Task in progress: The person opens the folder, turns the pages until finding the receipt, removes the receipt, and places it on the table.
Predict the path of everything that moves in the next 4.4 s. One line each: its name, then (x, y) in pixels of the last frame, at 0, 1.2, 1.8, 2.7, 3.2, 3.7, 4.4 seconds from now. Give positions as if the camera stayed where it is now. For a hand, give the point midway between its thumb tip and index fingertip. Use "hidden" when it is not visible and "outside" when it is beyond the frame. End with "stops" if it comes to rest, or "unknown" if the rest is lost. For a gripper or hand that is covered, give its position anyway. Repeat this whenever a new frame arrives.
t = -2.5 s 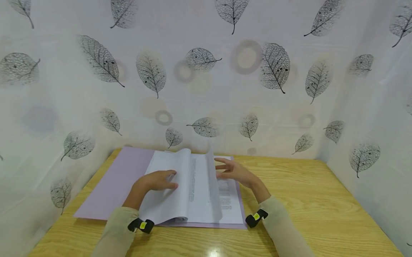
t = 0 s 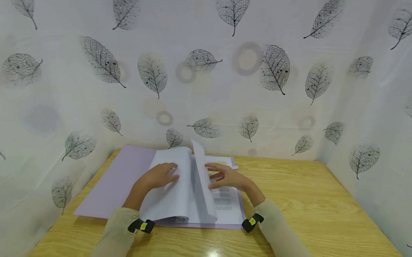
white printed page: (203, 182) (192, 184) (186, 185) (181, 185) stops
left hand: (177, 173) (192, 172) (185, 175) (183, 176) stops
right hand: (206, 176) (203, 176) (203, 177) (215, 163) (220, 160) (221, 160) (222, 163)

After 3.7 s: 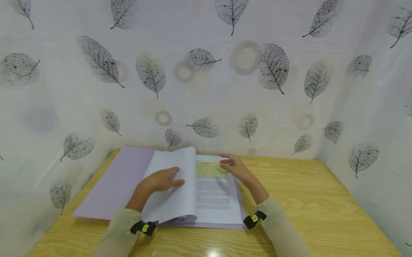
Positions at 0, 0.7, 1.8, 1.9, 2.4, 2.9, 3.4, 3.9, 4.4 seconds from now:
white printed page: (177, 185) (177, 185) (175, 186) (175, 186) (174, 185) (172, 185) (171, 185) (169, 187) (169, 188)
pale yellow receipt: (211, 169) (211, 169) (210, 169) (211, 169) (210, 170) (211, 171) (217, 168) (243, 163) (260, 168)
right hand: (220, 160) (221, 163) (227, 159) (226, 159) (223, 165) (223, 164) (233, 158) (257, 153) (274, 158)

